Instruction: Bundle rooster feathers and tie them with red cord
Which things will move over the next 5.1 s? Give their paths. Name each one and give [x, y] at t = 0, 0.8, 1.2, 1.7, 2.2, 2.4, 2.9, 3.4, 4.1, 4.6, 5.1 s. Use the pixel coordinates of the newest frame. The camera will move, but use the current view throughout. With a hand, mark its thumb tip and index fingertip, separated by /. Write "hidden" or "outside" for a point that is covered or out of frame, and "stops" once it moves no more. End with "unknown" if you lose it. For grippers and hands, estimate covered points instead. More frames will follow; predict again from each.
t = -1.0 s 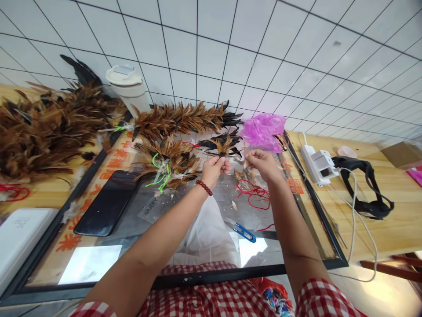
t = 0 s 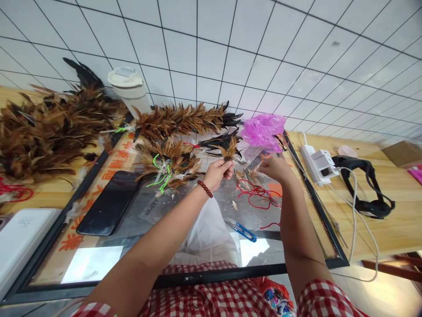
small brown feather bundle: [229, 152] [227, 152] [227, 152] [243, 160] [238, 160] [240, 166] [244, 184] [243, 192] [227, 182] [226, 183] [213, 181]
long tangled red cord: [257, 194] [257, 194] [257, 194] [257, 194] [257, 194] [257, 194] [257, 194] [257, 194] [257, 194] [257, 194] [261, 215]
left hand: [235, 161]/[233, 166] [233, 160]/[233, 165] [233, 161]/[232, 166] [241, 172]/[240, 177] [236, 169]/[236, 175] [237, 173]/[234, 175] [248, 180]/[244, 184] [247, 182]/[243, 187] [227, 168]/[228, 172] [225, 166]/[224, 170] [218, 162]/[217, 166]
right hand: [259, 168]/[261, 171] [234, 163]/[235, 164] [234, 160]/[233, 160] [237, 166]/[239, 171] [242, 159]/[237, 151] [237, 174]/[226, 165] [247, 177]/[245, 182] [239, 186]/[243, 191] [232, 186]/[233, 191] [275, 188]/[272, 186] [281, 201]/[275, 199]

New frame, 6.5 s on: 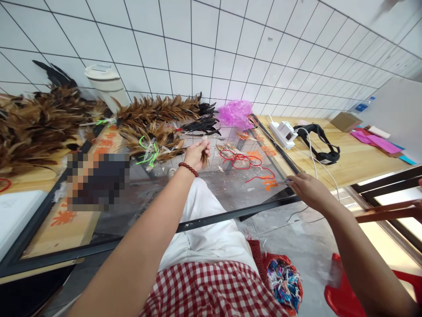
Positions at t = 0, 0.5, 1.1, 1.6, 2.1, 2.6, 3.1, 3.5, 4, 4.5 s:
small brown feather bundle: [204, 154] [205, 155] [205, 156] [212, 161] [220, 167] [227, 172] hidden hidden hidden hidden
blue thread snips: [289, 180] [281, 178] [279, 180] [269, 183] [276, 181] [271, 182] [271, 182] [273, 180] [267, 180] [261, 179]
short red cord piece: [257, 178] [257, 178] [257, 178] [256, 180] [254, 179] [249, 176] [255, 176] [256, 178] [253, 178] [250, 179]
left hand: [209, 139]/[208, 143] [211, 140]/[209, 144] [211, 140]/[210, 144] [242, 181]/[243, 186] [241, 181]/[240, 185] [239, 168]/[237, 173] [245, 183]/[245, 186] [244, 183]/[243, 187] [244, 183]/[242, 187] [247, 180]/[245, 185]
right hand: [289, 182]/[286, 178] [283, 179]/[278, 176] [282, 179]/[277, 177] [270, 183]/[267, 182] [280, 183]/[276, 180] [279, 182]/[276, 184] [282, 183]/[276, 184] [275, 183]/[276, 182] [277, 183]/[273, 183] [274, 183]/[271, 184]

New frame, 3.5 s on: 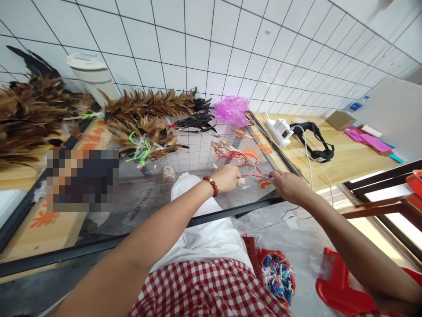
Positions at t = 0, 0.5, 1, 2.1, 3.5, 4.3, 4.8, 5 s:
small brown feather bundle: hidden hidden hidden [231, 172] [213, 160] [214, 158] stops
blue thread snips: [268, 178] [261, 178] [255, 177] [267, 167] [273, 176] stops
short red cord piece: [251, 176] [248, 176] [244, 177] [243, 165] [218, 152] stops
left hand: [239, 181]/[237, 185] [238, 181]/[237, 185] [241, 178]/[240, 183] [240, 167]/[238, 172] [219, 151]/[216, 158] [217, 156]/[214, 162] [217, 155]/[219, 160] [225, 158]/[220, 167]
right hand: [270, 180]/[270, 180] [271, 180]/[268, 181] [268, 181]/[265, 182] [271, 172]/[270, 169] [218, 148]/[216, 145] [223, 150]/[221, 153] [220, 156]/[219, 159] [221, 154]/[222, 157]

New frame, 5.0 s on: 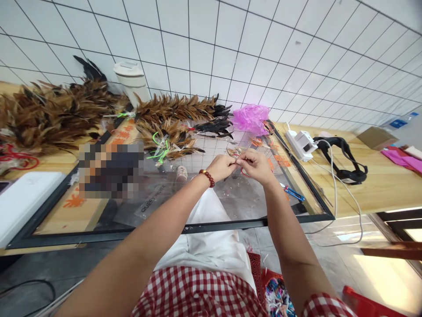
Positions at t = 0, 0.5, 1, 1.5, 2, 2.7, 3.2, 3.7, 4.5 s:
short red cord piece: [236, 160] [240, 153] [234, 151] [232, 150] [237, 152] [234, 155] [235, 153] [230, 150] [230, 153]
left hand: [240, 165]/[234, 174] [237, 150]/[235, 153] [236, 150]/[234, 153] [237, 151]/[236, 154] [240, 156]/[238, 161] [236, 161]/[237, 167] [238, 158]/[236, 166] [235, 153]/[235, 154] [228, 152]/[234, 151]
right hand: [237, 161]/[238, 164] [247, 148]/[250, 153] [238, 152]/[238, 155] [239, 149]/[240, 153] [241, 149]/[242, 150] [232, 158]/[234, 158] [239, 151]/[240, 155] [237, 154]/[238, 153] [234, 153]/[232, 154]

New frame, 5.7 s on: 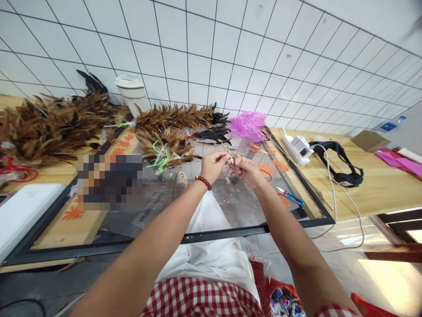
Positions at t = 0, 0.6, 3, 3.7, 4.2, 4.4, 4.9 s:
small brown feather bundle: [232, 167] [234, 158] hidden hidden hidden hidden hidden
thin tuft of brown feathers: hidden hidden [204, 145] [223, 157] [228, 153] stops
left hand: [230, 156]/[232, 157] [226, 154]/[222, 156] unknown
right hand: [235, 163]/[238, 165] [229, 171]/[233, 170] [206, 143]/[207, 141] [238, 150]/[241, 153] [229, 152]/[232, 155] [226, 153]/[229, 156] [232, 150]/[233, 152]

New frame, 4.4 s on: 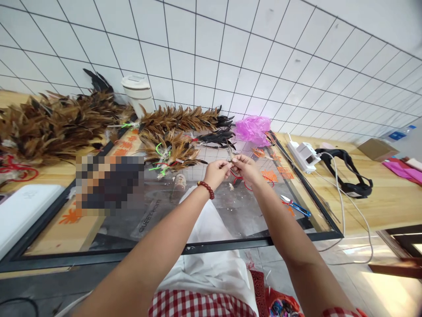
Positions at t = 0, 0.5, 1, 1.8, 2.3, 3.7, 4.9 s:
thin tuft of brown feathers: [230, 159] [232, 161] [208, 152] [227, 156] [225, 157] [219, 152] [225, 160]
left hand: [233, 166]/[233, 169] [233, 164]/[231, 164] [213, 152]/[212, 155] [227, 160]/[226, 161] [225, 159]/[223, 160] [226, 157]/[224, 161] [225, 163]/[225, 166]

